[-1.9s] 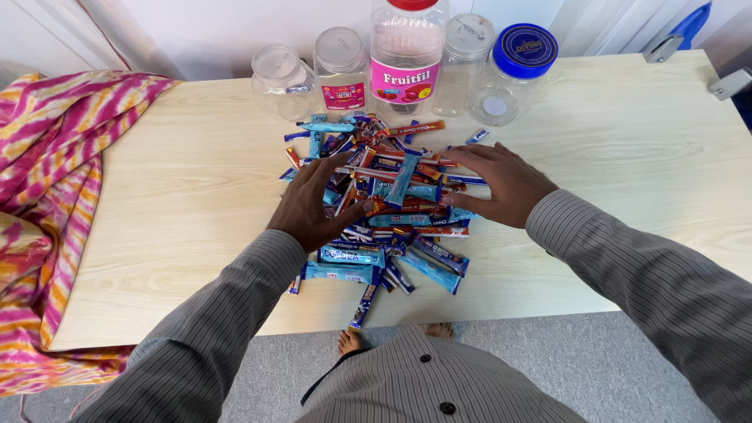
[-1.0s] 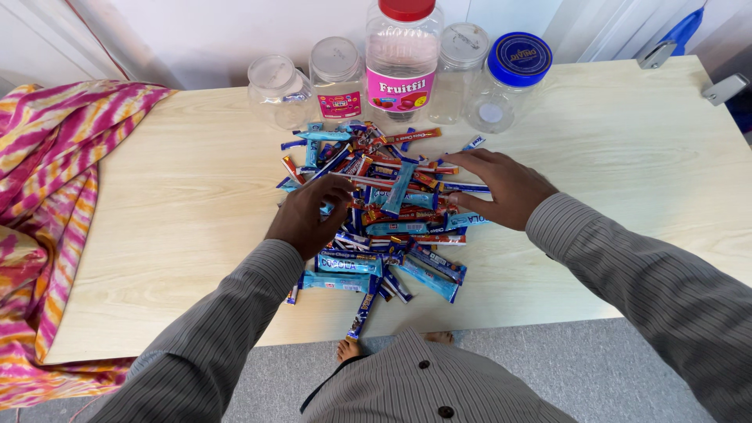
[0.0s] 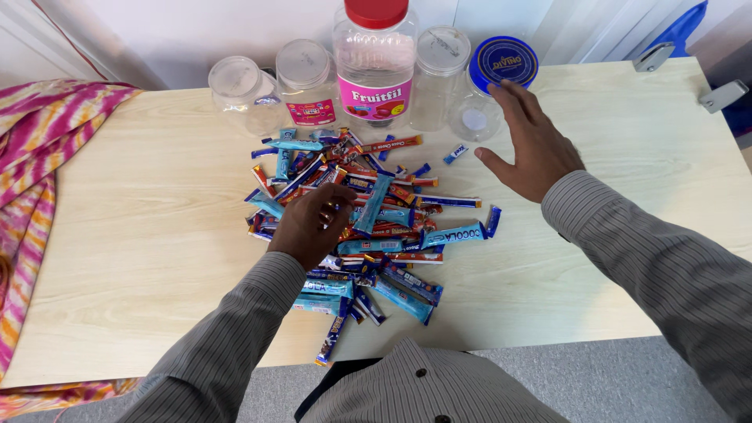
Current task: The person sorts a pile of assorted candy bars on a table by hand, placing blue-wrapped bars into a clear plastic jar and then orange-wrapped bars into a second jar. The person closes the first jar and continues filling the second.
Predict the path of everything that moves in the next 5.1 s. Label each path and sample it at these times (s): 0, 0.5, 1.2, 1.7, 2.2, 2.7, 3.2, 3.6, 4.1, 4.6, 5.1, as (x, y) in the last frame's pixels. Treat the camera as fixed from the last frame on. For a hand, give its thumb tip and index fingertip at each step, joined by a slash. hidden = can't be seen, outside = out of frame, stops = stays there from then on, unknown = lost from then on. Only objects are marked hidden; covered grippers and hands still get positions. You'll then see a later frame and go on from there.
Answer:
clear plastic jar: (483, 103) (483, 103) (514, 151) (411, 262) (345, 295) (342, 297) (345, 282) (332, 255) (308, 213) (326, 217) (331, 218)
blue jar lid: (503, 65) (503, 65) (561, 121) (440, 240) (324, 311) (293, 332) (274, 334) (373, 256) (491, 261) (488, 267) (488, 267)
light blue Cocola bar: (454, 235) (454, 235) (454, 235) (454, 235) (454, 235) (454, 235) (454, 235) (454, 235) (454, 235) (445, 238) (381, 219)
left hand: (349, 209)/(351, 201) (385, 208)/(388, 198) (426, 242)/(404, 195) (411, 328)/(402, 219) (324, 362)/(341, 250) (315, 365)/(335, 257) (320, 352)/(339, 240) (308, 308)/(313, 217) (308, 272)/(271, 183) (323, 278)/(286, 188) (323, 268)/(300, 183)
right hand: (480, 154)/(495, 87) (505, 147)/(518, 79) (525, 144)/(595, 75) (436, 246)/(437, 212) (365, 309)/(356, 249) (373, 348)/(347, 250) (382, 336)/(349, 238) (437, 276)/(433, 191) (497, 284)/(525, 226) (462, 243)/(470, 224) (422, 219)/(409, 194)

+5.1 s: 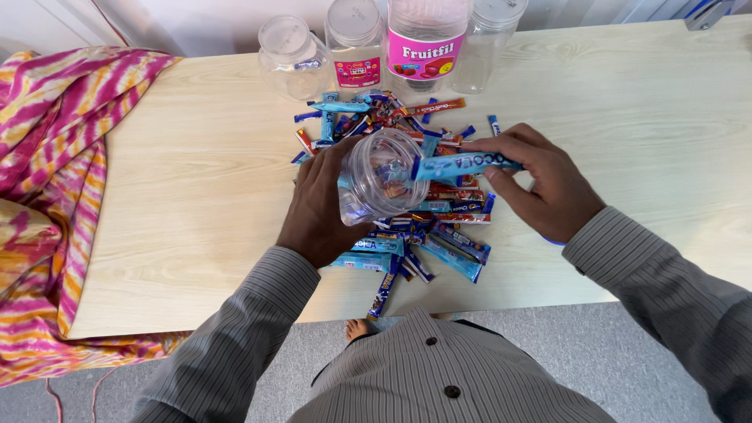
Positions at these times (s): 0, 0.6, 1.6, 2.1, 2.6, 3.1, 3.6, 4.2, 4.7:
clear plastic jar: (378, 180) (382, 181) (375, 179) (390, 180) (371, 175) (357, 181) (363, 181) (378, 184) (381, 180)
light blue Cocola bar: (466, 165) (377, 191) (373, 190) hidden hidden hidden hidden hidden hidden
light blue Cocola bar: (452, 258) (452, 258) (480, 150) (429, 169) (374, 175) hidden hidden hidden hidden
light blue Cocola bar: (440, 174) (440, 174) (440, 174) (440, 174) (440, 174) (440, 189) (469, 158) (433, 153) (420, 149)
left hand: (377, 227)/(360, 137) (366, 225)/(362, 138) (364, 223)/(354, 137) (379, 226)/(374, 135) (359, 217)/(348, 129) (351, 224)/(333, 141) (355, 223)/(341, 138) (368, 225)/(359, 140) (368, 225)/(362, 136)
right hand: (487, 175)/(472, 150) (459, 195)/(463, 193) (491, 166)/(500, 146) (430, 188)/(417, 152) (446, 202)/(436, 166) (445, 202)/(447, 174) (480, 163)/(482, 148) (448, 171)/(455, 145) (443, 163)/(437, 140)

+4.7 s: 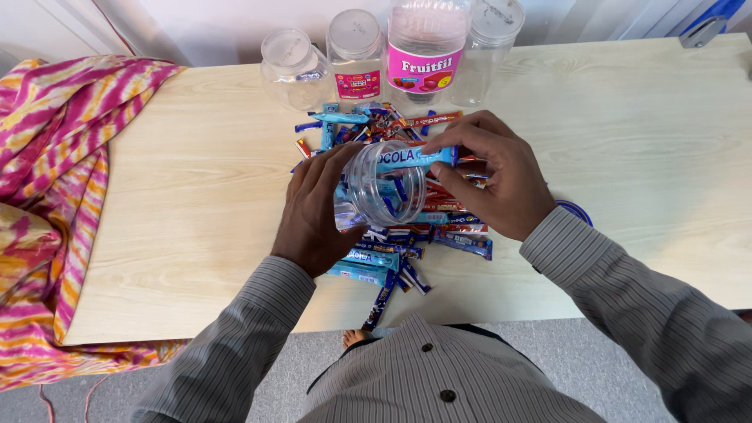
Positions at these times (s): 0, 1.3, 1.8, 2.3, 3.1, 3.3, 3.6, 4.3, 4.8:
clear plastic jar: (377, 188) (320, 174) (303, 166) (337, 168) (317, 163) (312, 163) (313, 164) (321, 158) (340, 159)
light blue Cocola bar: (414, 157) (334, 162) hidden hidden hidden hidden hidden hidden hidden
light blue Cocola bar: (431, 217) (431, 217) (407, 201) (364, 135) (312, 147) hidden hidden hidden hidden
light blue Cocola bar: (370, 257) (370, 257) (370, 257) (370, 257) (370, 257) (370, 257) (367, 245) (411, 134) (355, 160)
left hand: (365, 232)/(358, 145) (338, 219)/(291, 143) (317, 215)/(276, 136) (339, 211)/(315, 128) (325, 208)/(294, 125) (325, 209)/(287, 126) (322, 209)/(288, 126) (326, 204)/(294, 121) (351, 202)/(323, 117)
right hand: (436, 171)/(430, 148) (432, 219)/(417, 192) (426, 214)/(431, 198) (414, 164)/(393, 134) (383, 224)/(382, 208) (377, 263)/(370, 239) (379, 254)/(381, 238) (430, 143)/(427, 124) (366, 171)/(375, 141)

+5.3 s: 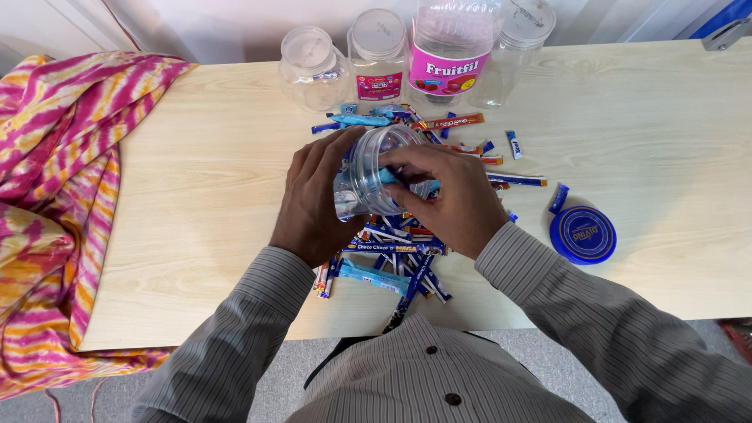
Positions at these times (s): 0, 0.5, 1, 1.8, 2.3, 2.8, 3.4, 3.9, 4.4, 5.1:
clear plastic jar: (374, 174) (334, 169) (339, 171) (368, 173) (374, 180) (377, 180) (326, 167) (348, 172) (393, 182) (401, 180)
light blue Cocola bar: (376, 180) (341, 163) hidden hidden hidden hidden hidden hidden hidden hidden
light blue Cocola bar: (374, 276) (374, 276) (372, 261) (401, 145) (396, 157) (367, 176) hidden hidden hidden hidden
light blue Cocola bar: (430, 183) (430, 183) (430, 183) (430, 183) hidden hidden (433, 204) (444, 160) (419, 156) (396, 180)
left hand: (374, 220)/(359, 130) (342, 215)/(307, 133) (347, 215)/(314, 131) (368, 216)/(349, 130) (375, 224)/(356, 135) (376, 221)/(365, 135) (337, 213)/(300, 128) (355, 213)/(325, 130) (385, 225)/(380, 137) (389, 222)/(394, 134)
right hand: (389, 192)/(385, 165) (400, 264)/(406, 248) (403, 277)/(409, 265) (438, 165)/(442, 148) (431, 167)/(432, 155) (416, 180)/(400, 165) (449, 210)/(441, 189) (461, 171)/(450, 149) (426, 181)/(416, 169) (429, 177)/(419, 158)

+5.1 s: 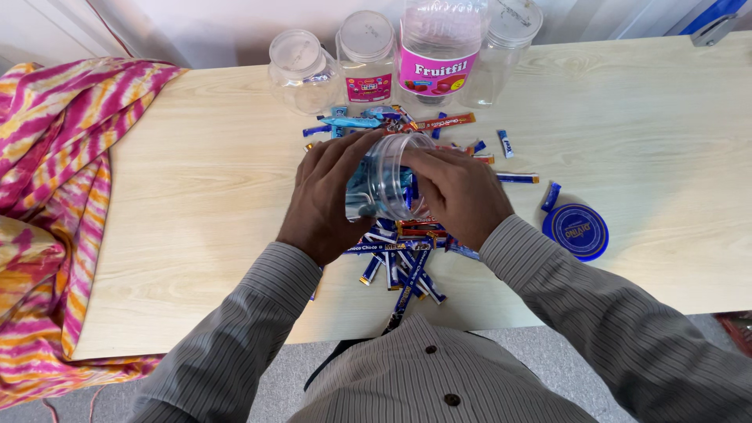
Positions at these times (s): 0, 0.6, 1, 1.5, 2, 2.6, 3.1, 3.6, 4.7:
clear plastic jar: (385, 179) (252, 156) (260, 178) (259, 183) (270, 182) (302, 185) (304, 186) (273, 183) (267, 180)
light blue Cocola bar: hidden (332, 184) (332, 184) (342, 193) (329, 157) (305, 155) (294, 183) hidden hidden
left hand: (376, 221)/(377, 133) (272, 207)/(217, 124) (269, 227)/(229, 146) (266, 232)/(232, 150) (275, 230)/(244, 147) (301, 234)/(279, 145) (312, 232)/(286, 144) (276, 232)/(245, 146) (271, 230)/(239, 145)
right hand: (412, 175)/(402, 156) (441, 187)/(435, 171) (366, 219)/(347, 197) (361, 211)/(361, 197) (356, 165)/(349, 147) (318, 166)/(317, 146) (315, 181)/(307, 168) (357, 186)/(339, 164) (352, 177)/(352, 168)

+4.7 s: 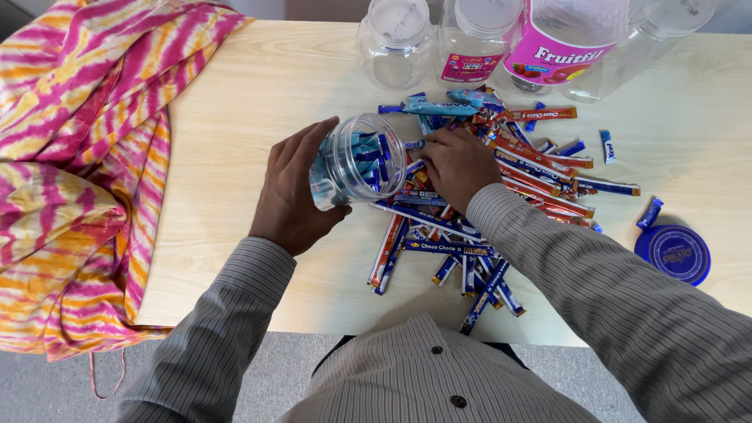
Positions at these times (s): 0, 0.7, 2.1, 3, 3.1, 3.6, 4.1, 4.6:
clear plastic jar: (357, 162) (378, 162) (444, 173) (360, 178) (357, 177) (359, 169) (378, 165) (461, 179)
light blue Cocola bar: (423, 120) (472, 129) (454, 179) hidden hidden hidden hidden hidden
light blue Cocola bar: (442, 108) (442, 108) (442, 108) (442, 108) (442, 108) (426, 134) (491, 161) (554, 213)
left hand: (351, 215)/(336, 122) (373, 214)/(361, 121) (427, 221)/(441, 128) (349, 231)/(340, 139) (347, 228)/(337, 138) (348, 221)/(340, 129) (366, 217)/(362, 123) (445, 228)/(463, 131)
right hand: (429, 164)/(428, 155) (520, 123)/(518, 103) (465, 192)/(462, 172) (429, 165)/(417, 130) (432, 165)/(422, 129) (442, 149)/(444, 121) (479, 166)/(479, 145) (470, 195)/(473, 166)

